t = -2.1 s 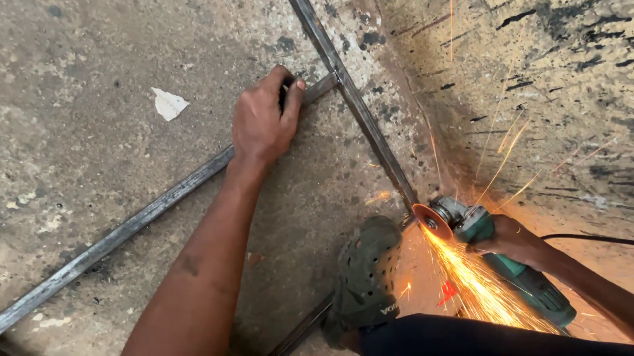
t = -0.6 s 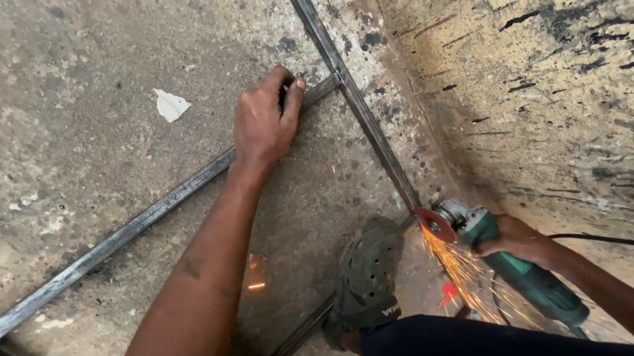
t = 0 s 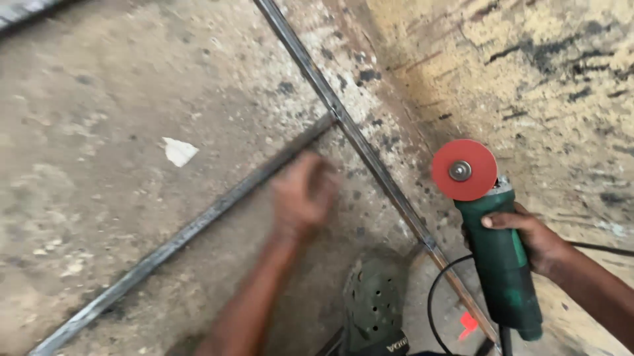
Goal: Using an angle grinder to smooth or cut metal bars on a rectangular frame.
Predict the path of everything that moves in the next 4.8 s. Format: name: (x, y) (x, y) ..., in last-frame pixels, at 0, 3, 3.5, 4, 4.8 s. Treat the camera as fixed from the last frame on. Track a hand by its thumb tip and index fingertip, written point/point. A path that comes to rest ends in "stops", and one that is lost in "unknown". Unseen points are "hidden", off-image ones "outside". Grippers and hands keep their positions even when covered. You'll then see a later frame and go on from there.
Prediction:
green angle grinder with red disc: (492, 242) hidden hidden hidden outside
left hand: (340, 185)/(332, 171) outside unknown

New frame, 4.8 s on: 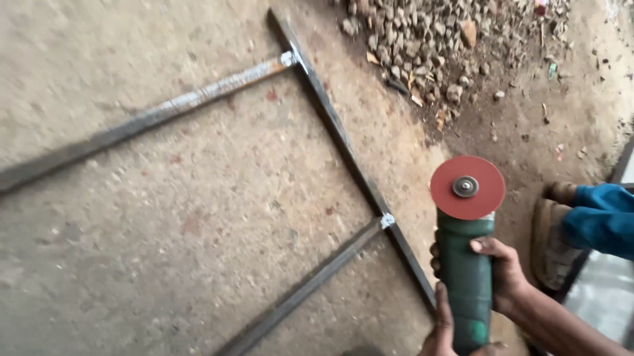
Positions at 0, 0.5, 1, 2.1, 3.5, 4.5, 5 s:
green angle grinder with red disc: (466, 262) (491, 273) (473, 265) (471, 278) (462, 265) (459, 254) (459, 256)
left hand: (500, 348)/(443, 285) outside/(472, 331) (449, 352)/(442, 320) (152, 187)/(61, 143) (331, 296)/(310, 248) (318, 303)/(304, 316) (315, 303)/(300, 316)
right hand: (475, 244)/(438, 234) (510, 252)/(458, 229) (476, 251)/(449, 235) (449, 269)/(450, 253) (446, 261)/(444, 250) (444, 256)/(444, 245) (443, 254)/(443, 244)

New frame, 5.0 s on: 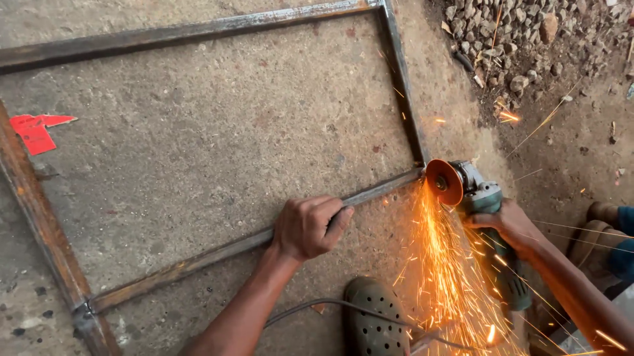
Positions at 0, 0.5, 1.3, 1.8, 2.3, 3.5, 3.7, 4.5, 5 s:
green angle grinder with red disc: (485, 229) (485, 227) (492, 210) (490, 210) (494, 213) (493, 219) (494, 224) (492, 219) (546, 276)
left hand: (350, 207)/(332, 218) (349, 207)/(333, 220) (357, 216)/(335, 224) (356, 216)/(337, 222) (357, 214)/(338, 217) (355, 212)/(334, 220) (355, 214)/(335, 220) (354, 209)/(330, 222) (358, 204)/(343, 209)
right hand: (470, 223)/(471, 217) (472, 223)/(475, 216) (473, 201)/(478, 192) (472, 202)/(473, 188) (474, 198)/(471, 198) (476, 209)/(475, 204) (475, 213)/(479, 209) (474, 210)/(475, 202) (522, 261)/(520, 253)

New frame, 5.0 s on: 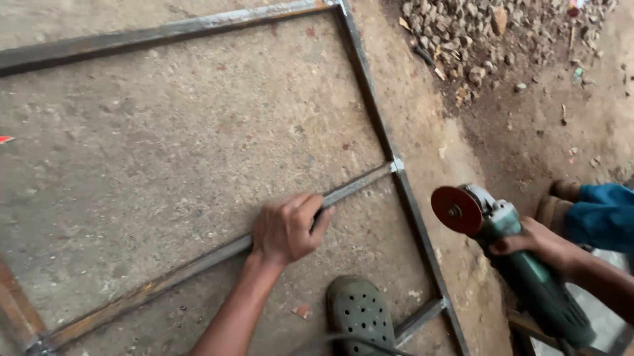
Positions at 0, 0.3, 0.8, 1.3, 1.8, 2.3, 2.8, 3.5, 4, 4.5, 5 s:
green angle grinder with red disc: (515, 259) (539, 325) outside (522, 353) (517, 348) (518, 350) (518, 350) (516, 347) (518, 350) (518, 348) (517, 343)
left hand: (331, 207)/(317, 214) (337, 204)/(329, 200) (337, 199)/(331, 192) (337, 200)/(332, 180) stops
right hand: (493, 247)/(491, 240) (511, 315)/(507, 293) (493, 344)/(495, 326) (488, 342)/(490, 320) (489, 340)/(491, 318) (488, 341)/(491, 318) (493, 345)/(497, 332) (491, 346)/(494, 328) (498, 352)/(501, 340) (492, 351)/(498, 329) (492, 343)/(501, 330)

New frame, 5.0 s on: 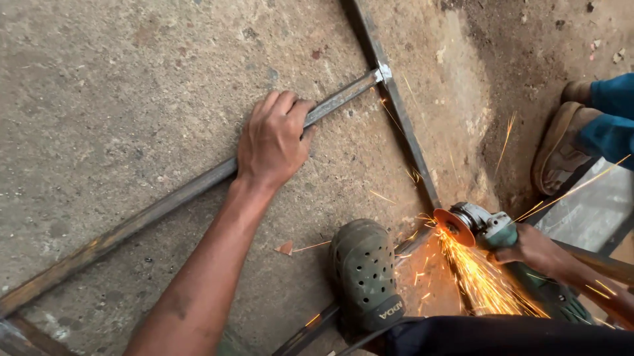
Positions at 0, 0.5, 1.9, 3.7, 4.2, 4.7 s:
green angle grinder with red disc: (515, 257) (512, 262) (504, 262) (484, 87) outside hidden
left hand: (311, 129)/(308, 103) (311, 128)/(307, 104) (310, 126)/(304, 105) (465, 172)/(465, 119) (512, 329)/(423, 177) unknown
right hand: (490, 260)/(500, 247) (490, 265)/(494, 244) (487, 266)/(488, 246) (481, 74)/(443, 82) unknown

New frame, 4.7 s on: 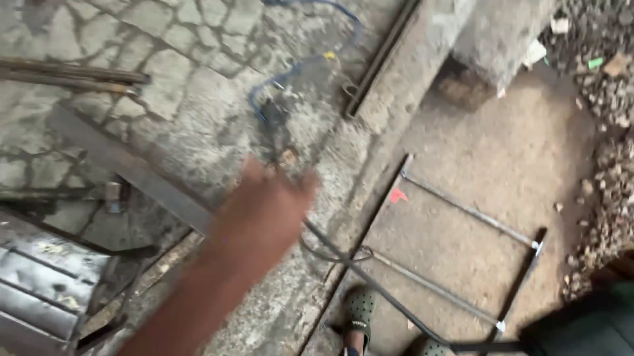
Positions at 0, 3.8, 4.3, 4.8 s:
ladder-like metal frame: (431, 277) (422, 320) (419, 313) (432, 347)
left hand: (302, 212)/(294, 208) outside/(469, 353) outside/(463, 353) outside

